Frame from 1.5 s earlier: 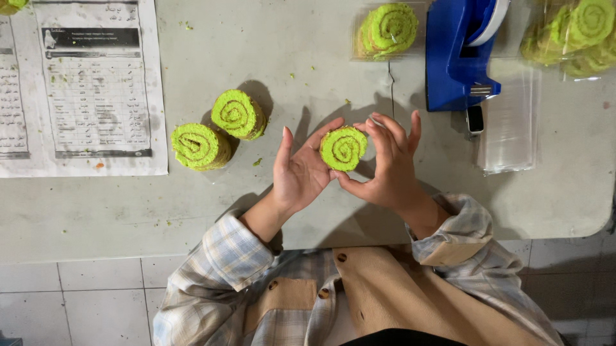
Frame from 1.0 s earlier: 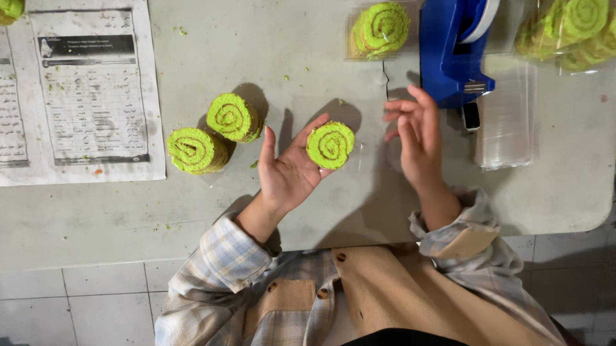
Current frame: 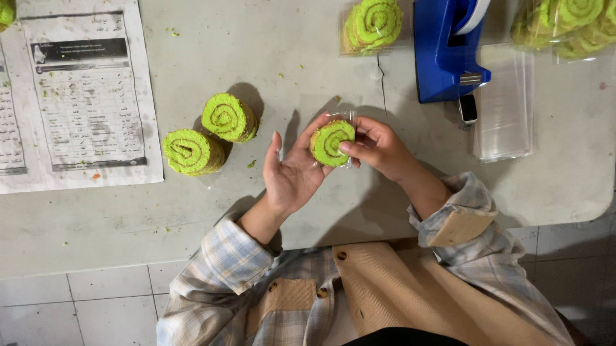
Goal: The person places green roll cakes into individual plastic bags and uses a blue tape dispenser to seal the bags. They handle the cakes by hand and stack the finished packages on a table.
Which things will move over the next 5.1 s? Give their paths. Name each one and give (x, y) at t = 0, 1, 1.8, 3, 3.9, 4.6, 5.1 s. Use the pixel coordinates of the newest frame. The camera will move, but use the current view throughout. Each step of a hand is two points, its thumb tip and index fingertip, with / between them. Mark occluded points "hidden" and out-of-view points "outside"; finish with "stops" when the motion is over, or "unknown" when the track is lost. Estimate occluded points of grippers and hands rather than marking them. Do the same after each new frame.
left hand: (272, 133)/(330, 113) (330, 155)/(323, 120) (331, 147)/(327, 121) (331, 152)/(326, 124) (340, 154)/(339, 138) (339, 153)/(338, 144) (339, 152)/(338, 144)
right hand: (343, 149)/(341, 135) (341, 153)/(341, 141) (343, 151)/(341, 136) (353, 141)/(344, 134) (343, 159)/(344, 142) (359, 143)/(355, 138) (358, 139)/(354, 137)

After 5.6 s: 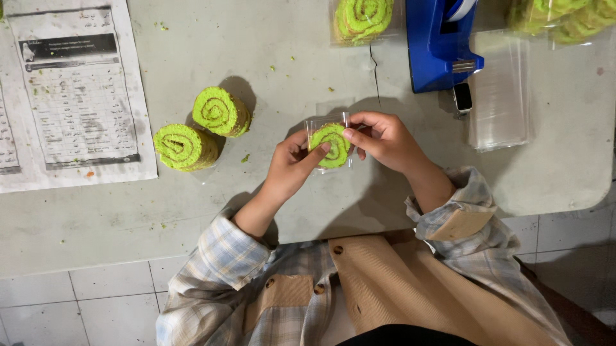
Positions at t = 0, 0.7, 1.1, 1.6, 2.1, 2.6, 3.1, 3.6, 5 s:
green roll cake slice: (330, 145) (326, 141) (326, 142) (325, 140) (323, 137) (324, 137) (334, 113) (332, 120) (333, 124)
clear plastic bag: (329, 142) (326, 137) (326, 138) (324, 137) (323, 134) (324, 137) (333, 113) (331, 117) (332, 121)
left hand: (330, 143)/(331, 134) (323, 142)/(328, 130) (324, 143)/(329, 137) (323, 142)/(329, 130) (322, 138)/(326, 134) (326, 133)/(327, 126) (331, 113)/(333, 107) (328, 118)/(328, 109) (332, 120)/(331, 113)
right hand: (352, 133)/(347, 129) (486, 63)/(489, 52) (469, 40)/(467, 42) (467, 46)/(463, 45) (471, 68)/(469, 73) (456, 76)/(456, 83) (448, 85)/(458, 88) (370, 113)/(370, 107) (365, 108)/(371, 85)

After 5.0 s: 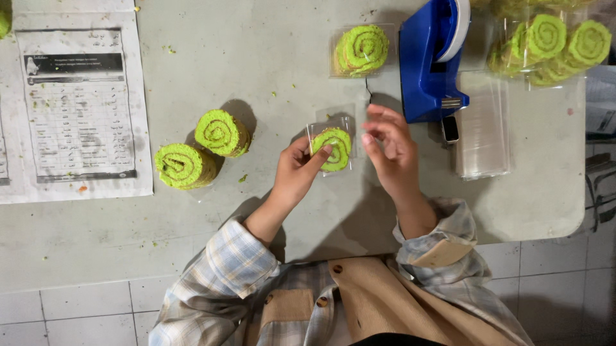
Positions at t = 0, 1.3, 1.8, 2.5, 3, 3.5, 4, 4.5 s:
green roll cake slice: (331, 150) (332, 149) (339, 155) (345, 153) (357, 98) stops
clear plastic bag: (330, 147) (331, 146) (339, 150) (346, 149) (357, 98) stops
left hand: (331, 147)/(330, 140) (336, 146)/(334, 138) (336, 155)/(335, 146) (341, 149)/(338, 133) (328, 145)/(317, 120) (330, 145)/(330, 131) (324, 145)/(327, 134) (326, 147)/(330, 138)
right hand: (363, 137)/(369, 117) (340, 153)/(342, 146) (343, 161)/(372, 105) (354, 141)/(361, 117) (370, 126)/(391, 100) (345, 140)/(346, 120) (396, 126)/(397, 121) (463, 95)/(468, 94)

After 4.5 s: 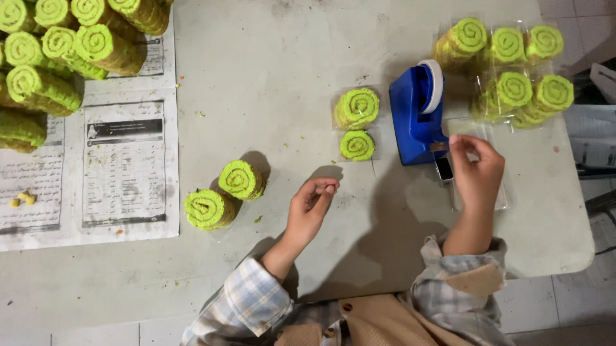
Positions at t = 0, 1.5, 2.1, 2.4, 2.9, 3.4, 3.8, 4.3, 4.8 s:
green roll cake slice: (238, 179) (238, 179) (238, 179) (238, 179) (238, 179) (245, 176) (245, 179) (319, 173) (340, 204)
clear plastic bag: hidden hidden (491, 154) (398, 184) hidden hidden hidden (313, 168) (333, 202)
left hand: (331, 188)/(335, 180) (337, 189)/(338, 186) (336, 190)/(340, 188) (336, 226)/(336, 184) (286, 189)/(299, 172) (277, 186)/(294, 174) (284, 179)/(306, 171) (304, 174)/(331, 174) (303, 177)/(347, 186)
right hand: (449, 139)/(454, 138) (456, 170)/(478, 153) (501, 177)/(506, 165) (409, 191)/(413, 165) (278, 211)/(274, 178) (252, 198)/(228, 146) (257, 194)/(224, 152) (314, 192)/(321, 135) (341, 224)/(338, 173)

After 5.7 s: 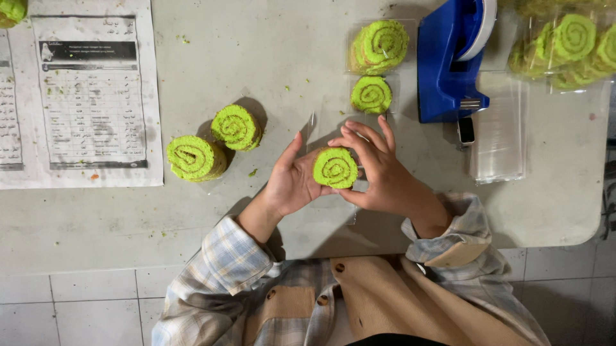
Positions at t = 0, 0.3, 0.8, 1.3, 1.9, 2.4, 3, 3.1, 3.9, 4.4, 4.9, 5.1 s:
green roll cake slice: (336, 168) (336, 166) (319, 146) (330, 156) (332, 158) (329, 149) (347, 151) (348, 152) (339, 156) (337, 152) stops
clear plastic bag: (332, 165) (333, 166) (329, 169) (330, 158) (328, 156) (327, 147) (341, 147) (346, 150) (340, 154) (337, 149) stops
left hand: (296, 133)/(346, 146) (297, 132)/(348, 144) (272, 125)/(327, 124) (294, 136)/(338, 130) (332, 162)/(341, 133) (330, 155)/(335, 122) (271, 161)/(334, 121) (260, 148)/(330, 124) (342, 158)/(341, 142) (339, 155)/(337, 141) stops
right hand: (335, 189)/(340, 130) (333, 187)/(344, 128) (339, 225)/(331, 164) (345, 175)/(350, 169) (342, 162)/(355, 143) (336, 166)/(339, 146) (357, 153)/(350, 142) (356, 155)/(349, 145) (345, 164)/(345, 151) (350, 153)/(348, 148) stops

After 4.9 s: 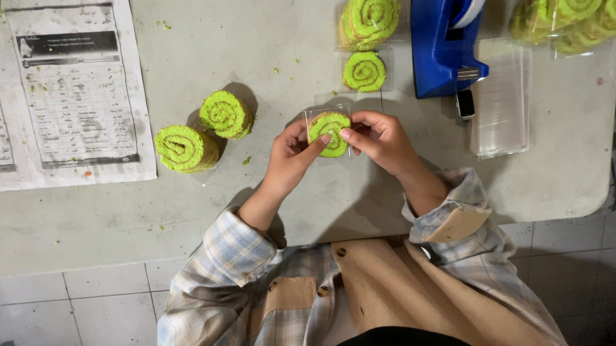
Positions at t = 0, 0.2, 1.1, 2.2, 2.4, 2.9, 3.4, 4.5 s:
green roll cake slice: (329, 134) (329, 133) (327, 132) (343, 134) (344, 136) stops
clear plastic bag: (328, 131) (329, 130) (326, 129) (345, 132) stops
left hand: (332, 137)/(329, 121) (331, 136)/(328, 120) (329, 135)/(325, 123) (342, 136)/(339, 124) stops
right hand: (343, 134)/(342, 128) (343, 133)/(342, 126) (351, 124)/(347, 115) (477, 54)/(482, 54) (468, 59)/(473, 58) (475, 64)/(476, 68) (463, 87)/(464, 90) (357, 133)/(410, 78)

